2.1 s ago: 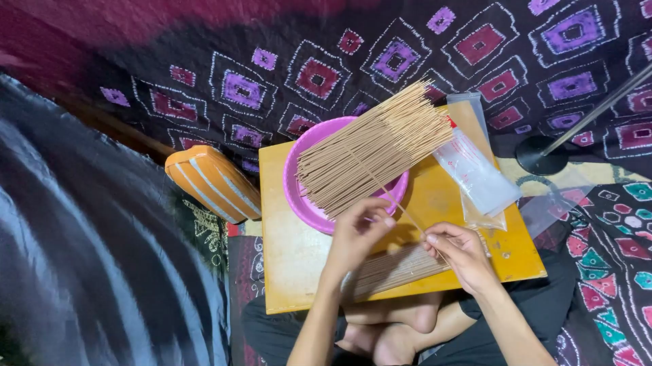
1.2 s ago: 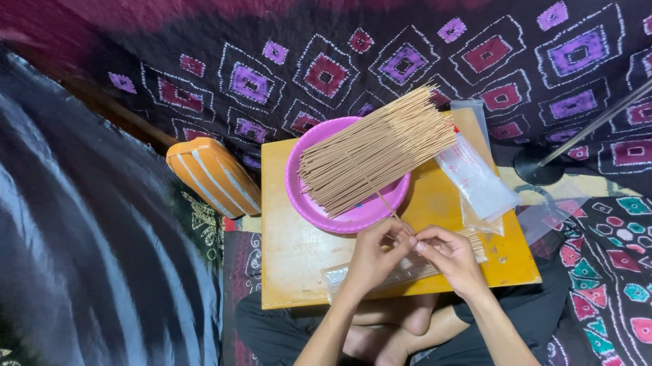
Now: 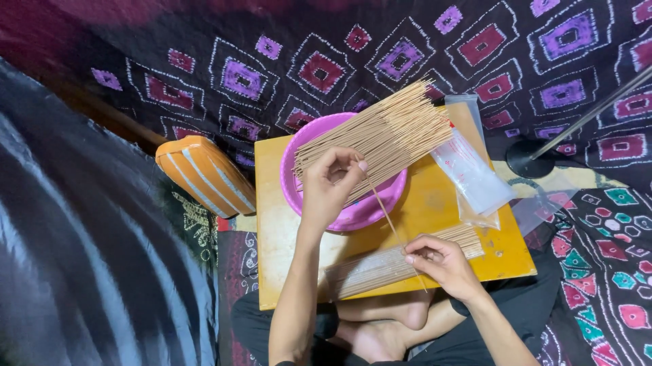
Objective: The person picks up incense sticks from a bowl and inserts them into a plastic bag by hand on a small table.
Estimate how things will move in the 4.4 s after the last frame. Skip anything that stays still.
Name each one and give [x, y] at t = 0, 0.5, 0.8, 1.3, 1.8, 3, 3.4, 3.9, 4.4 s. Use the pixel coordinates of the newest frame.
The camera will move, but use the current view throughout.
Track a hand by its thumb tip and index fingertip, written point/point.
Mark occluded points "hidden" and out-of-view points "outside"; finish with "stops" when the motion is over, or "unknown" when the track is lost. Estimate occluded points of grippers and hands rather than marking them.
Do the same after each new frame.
thin tan incense stick: [392, 226] [402, 190] [386, 181] [388, 169] [402, 171] [433, 174] [426, 175] [413, 159] [450, 183]
left hand: [364, 167]/[362, 162] [378, 205]/[370, 196] [387, 231]/[388, 223] [390, 239]/[389, 233] [387, 243]/[386, 242] [382, 236]/[382, 231] [376, 232]/[376, 232] [365, 232]/[366, 229] [376, 228]/[379, 228]
right hand: [410, 263]/[407, 256] [403, 238]/[401, 233] [388, 228]/[385, 219] [384, 227]/[383, 219] [403, 152]/[406, 154] [389, 225]/[383, 219] [416, 187]/[411, 180] [488, 117]/[472, 105] [381, 229]/[374, 223]

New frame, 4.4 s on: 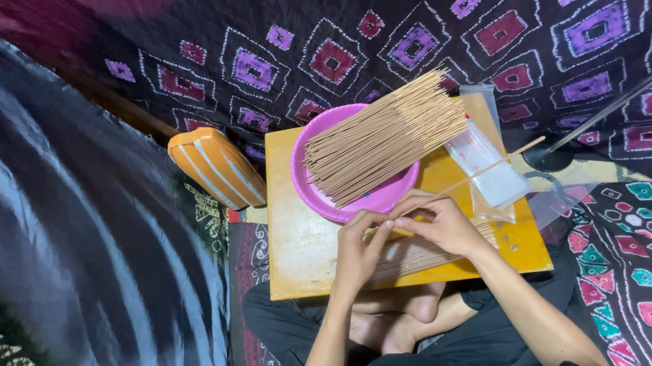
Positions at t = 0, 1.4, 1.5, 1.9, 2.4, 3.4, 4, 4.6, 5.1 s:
thin tan incense stick: [469, 178] [450, 191] [473, 192] [476, 198] [467, 200] [443, 207] [377, 172] [370, 207] [403, 223]
left hand: [392, 224]/[394, 223] [383, 222]/[387, 219] [394, 225]/[398, 222] [394, 222]/[398, 220] [394, 223]/[395, 221] [375, 233]/[376, 223] [406, 222]/[406, 216] [417, 227]/[412, 228] [379, 225]/[378, 220]
right hand: [396, 225]/[389, 218] [450, 209]/[444, 184] [425, 218]/[418, 199] [407, 225]/[401, 218] [427, 213]/[423, 205] [512, 198]/[512, 186] [432, 225]/[415, 222] [430, 239]/[421, 234] [473, 230]/[466, 227]

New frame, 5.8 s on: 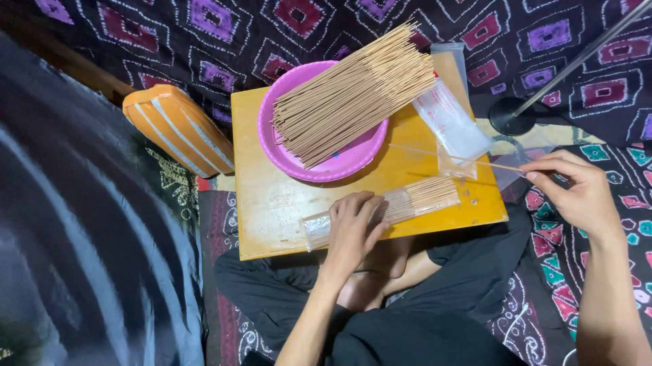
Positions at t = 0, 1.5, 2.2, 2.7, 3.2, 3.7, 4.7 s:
thin tan incense stick: [464, 160] [461, 198] [431, 202] [422, 204] [436, 201] [412, 204] [371, 210]
clear plastic bag of incense sticks: [382, 211] [362, 202] [360, 203] [356, 204] [351, 202] [347, 205] [346, 207]
left hand: [388, 224]/[382, 199] [360, 217]/[356, 198] [357, 216]/[354, 200] [359, 213]/[352, 198] [355, 211]/[348, 196] [352, 213]/[346, 198] [350, 215]/[344, 200]
right hand: [530, 181]/[526, 168] [537, 191]/[527, 182] [496, 194]/[487, 187] [482, 200]/[479, 191] [500, 191]/[498, 182] [469, 198]/[467, 190] [429, 208]/[430, 198]

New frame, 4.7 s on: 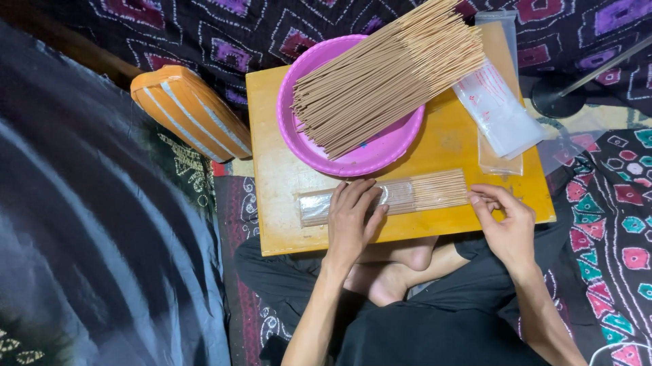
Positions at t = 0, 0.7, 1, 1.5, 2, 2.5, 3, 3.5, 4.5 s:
left hand: [386, 207]/[379, 189] [389, 205]/[384, 189] [391, 204]/[385, 188] [391, 204]/[387, 188] [391, 203]/[387, 187] [398, 207]/[392, 188] [401, 210]/[394, 182] [402, 210]/[395, 181] [422, 228]/[399, 183]
right hand: [473, 200]/[475, 189] [476, 189]/[474, 175] [477, 186]/[476, 170] [474, 188]/[471, 168] [478, 185]/[477, 165] [480, 180]/[482, 160] [485, 180]/[486, 157] [490, 186]/[488, 166] [483, 187]/[487, 151]

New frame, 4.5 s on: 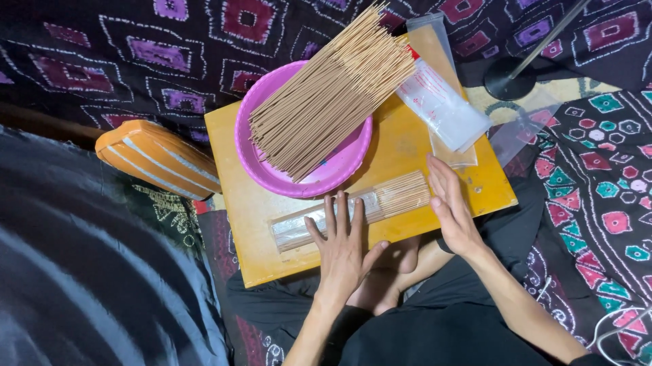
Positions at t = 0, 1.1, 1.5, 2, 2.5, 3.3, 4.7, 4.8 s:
clear plastic bag of incense sticks: [351, 211] [352, 212] [363, 207] stops
left hand: [389, 240]/[361, 199] [377, 235]/[343, 202] [357, 236]/[332, 207] [342, 231]/[328, 211] [350, 181]/[348, 165] [346, 185]/[346, 170] [371, 135]/[357, 112] [369, 121]/[361, 103]
right hand: [432, 192]/[431, 157] [394, 212]/[405, 175] [351, 245]/[346, 203] [422, 168]/[420, 160] [394, 99]/[389, 98] [385, 107]/[384, 104] [375, 117]/[369, 114] [366, 121]/[360, 118]

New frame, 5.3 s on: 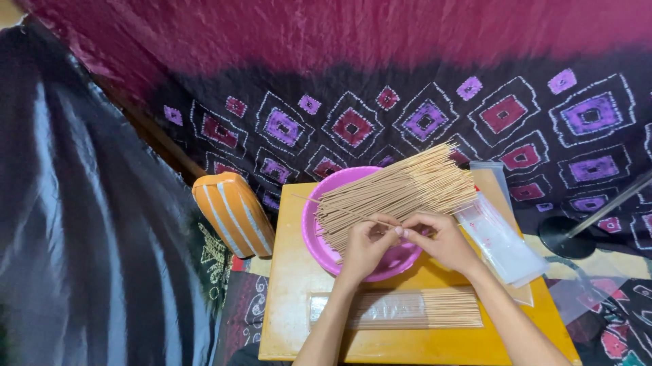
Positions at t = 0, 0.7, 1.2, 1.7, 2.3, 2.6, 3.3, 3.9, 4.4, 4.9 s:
thin tan incense stick: [385, 224] [398, 227] [372, 226] [378, 231] [385, 221] [379, 225] [413, 207] [420, 199] [430, 218] [452, 229]
left hand: [400, 233]/[400, 226] [277, 185]/[283, 195] [399, 252]/[397, 249] [376, 227]/[369, 228] [385, 238]/[378, 226] [403, 250]/[397, 247] [362, 220]/[354, 216] [396, 271]/[396, 261] [385, 286]/[390, 281] [389, 290]/[391, 282]
right hand: [405, 235]/[398, 233] [425, 243]/[424, 246] [403, 260]/[402, 256] [405, 263]/[405, 261] [406, 256]/[407, 251] [403, 259]/[405, 254] [409, 252]/[408, 248] [405, 240]/[401, 237] [473, 164]/[467, 163] [419, 262]/[413, 256]

